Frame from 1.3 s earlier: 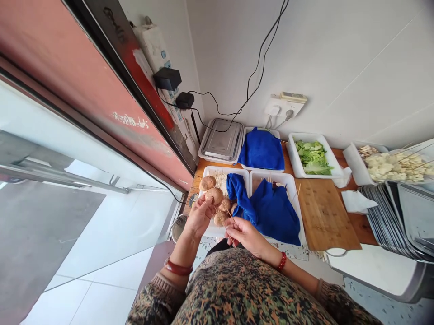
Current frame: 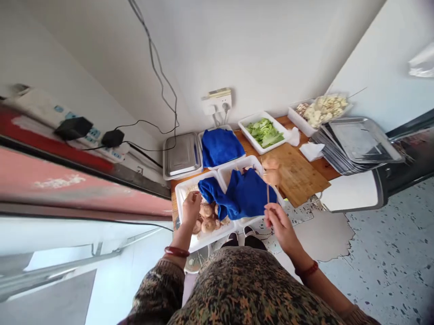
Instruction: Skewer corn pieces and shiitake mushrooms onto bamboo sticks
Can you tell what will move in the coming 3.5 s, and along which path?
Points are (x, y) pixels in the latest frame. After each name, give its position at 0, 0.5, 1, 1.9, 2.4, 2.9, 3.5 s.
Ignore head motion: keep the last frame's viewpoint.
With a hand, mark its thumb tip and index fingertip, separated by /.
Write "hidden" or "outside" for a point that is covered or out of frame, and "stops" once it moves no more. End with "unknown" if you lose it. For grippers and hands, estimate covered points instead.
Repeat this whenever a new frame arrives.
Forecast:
shiitake mushroom skewer: (271, 175) (235, 189) (243, 178) (218, 196) (234, 197) (306, 205) (387, 186)
blue cloth: (216, 196) (215, 196) (208, 195) (195, 201) (209, 196) (226, 188) (226, 188)
left hand: (204, 194)/(205, 194) (210, 203)/(213, 199) (182, 193)/(185, 192) (197, 229)/(200, 222) unknown
right hand: (267, 211)/(264, 210) (232, 212)/(229, 212) (232, 207)/(227, 210) (219, 223)/(214, 228) (235, 229)/(228, 232) (299, 239)/(290, 243) (385, 220)/(375, 229)

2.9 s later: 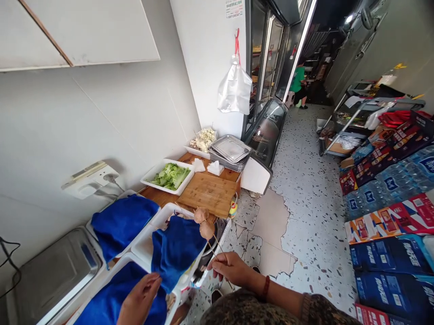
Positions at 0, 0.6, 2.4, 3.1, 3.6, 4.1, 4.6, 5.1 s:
shiitake mushroom skewer: (206, 229) (241, 180) (212, 172) (221, 178) outside outside outside outside
blue cloth: (119, 298) (119, 298) (119, 298) (119, 298) (119, 298) (119, 298) outside outside
stainless steel tray: (230, 149) (230, 149) (222, 164) (233, 164) (224, 277) outside outside outside
right hand: (209, 265)/(209, 274) (247, 202)/(250, 210) unknown

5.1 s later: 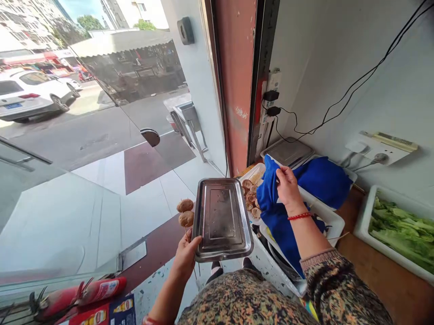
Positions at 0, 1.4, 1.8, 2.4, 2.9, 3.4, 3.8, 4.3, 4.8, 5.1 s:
shiitake mushroom skewer: (186, 218) (192, 216) (189, 217) (179, 221) (178, 217) (182, 215) (183, 213) (193, 200) (197, 182) (198, 178)
blue cloth: (269, 187) (271, 191) (270, 190) (267, 182) (256, 186) (258, 186) (259, 189) (259, 189) (258, 191) (259, 185)
stainless steel tray: (222, 218) (225, 217) (221, 216) (213, 217) (212, 215) (215, 214) (216, 212) (223, 203) (222, 189) (222, 186)
left hand: (206, 235)/(204, 229) (210, 233)/(206, 229) (209, 232)/(204, 228) (200, 236)/(195, 231) (200, 231)/(195, 225) (203, 229)/(198, 221) (204, 227)/(199, 222) (209, 214)/(205, 212) (210, 195)/(207, 194) (209, 190)/(207, 189)
right hand: (279, 169)/(275, 170) (282, 181)/(280, 180) (286, 181)/(285, 176) (265, 181)/(264, 181) (263, 189)/(260, 189) (267, 193)/(263, 193) (255, 194)/(251, 196) (252, 182)/(250, 184) (265, 177)/(261, 177) (270, 165)/(268, 163)

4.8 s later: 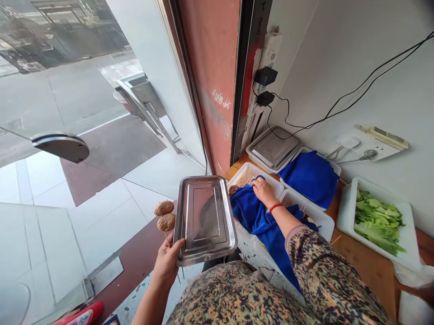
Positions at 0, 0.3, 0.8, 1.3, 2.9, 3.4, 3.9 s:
shiitake mushroom skewer: (166, 221) (167, 211) (160, 211) (155, 209) (236, 175) (237, 179) (244, 174)
blue cloth: (248, 204) (250, 199) (250, 193) (247, 190) (260, 190) stops
stainless steel tray: (205, 218) (204, 211) (199, 212) (193, 210) (265, 193) (297, 174) (297, 173)
left hand: (188, 239)/(184, 232) (187, 228)/(184, 222) (181, 228)/(178, 222) (175, 226)/(171, 220) (240, 189)/(240, 191) (244, 193)/(242, 194) (254, 190)/(250, 187)
right hand: (255, 186)/(251, 186) (262, 174)/(258, 170) (237, 198)/(234, 201) (227, 193)/(222, 193) (291, 202)/(288, 209) (320, 182)/(314, 184) (265, 198)/(265, 193)

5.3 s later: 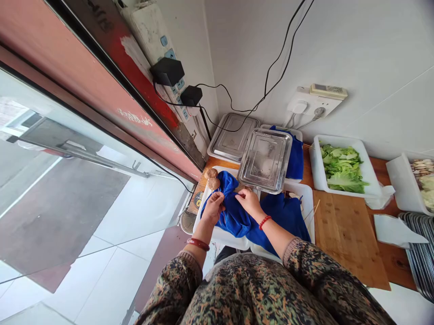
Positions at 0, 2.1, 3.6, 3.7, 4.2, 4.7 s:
shiitake mushroom skewer: (214, 182) hidden (223, 175) (223, 172) (224, 170) (210, 197)
stainless steel tray: (266, 160) (266, 160) (263, 159) (263, 160) (291, 157) (259, 183)
right hand: (237, 195)/(237, 196) (247, 189)/(243, 183) (276, 181)/(279, 188) (276, 177)/(279, 185) (310, 183)/(312, 191) (284, 200)/(284, 208)

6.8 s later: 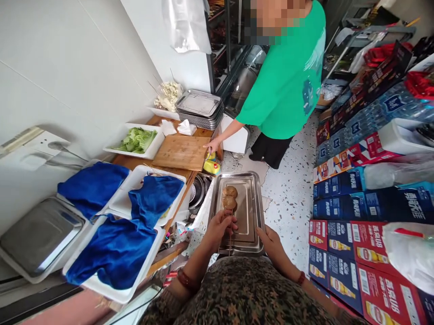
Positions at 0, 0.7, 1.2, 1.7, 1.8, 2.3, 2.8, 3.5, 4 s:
shiitake mushroom skewer: (230, 203) (240, 224) (286, 234) (321, 234) (321, 233) (270, 202) (296, 164) (334, 93) (341, 53)
stainless steel tray: (237, 212) (247, 234) (290, 241) (333, 246) (331, 246) (278, 216) (300, 176) (336, 100) (342, 57)
left hand: (234, 215)/(233, 213) (223, 230)/(217, 222) (278, 253)/(273, 248) (320, 254)/(310, 247) (318, 252)/(309, 246) (262, 216)/(261, 213) (283, 169)/(281, 172) (320, 100)/(315, 102) (329, 53)/(326, 58)
right hand: (257, 226)/(254, 231) (271, 252)/(267, 257) (328, 273)/(319, 260) (341, 291)/(333, 277) (339, 291)/(331, 277) (320, 226)/(312, 215) (332, 188)/(317, 195) (362, 98)/(349, 109) (357, 58)/(348, 69)

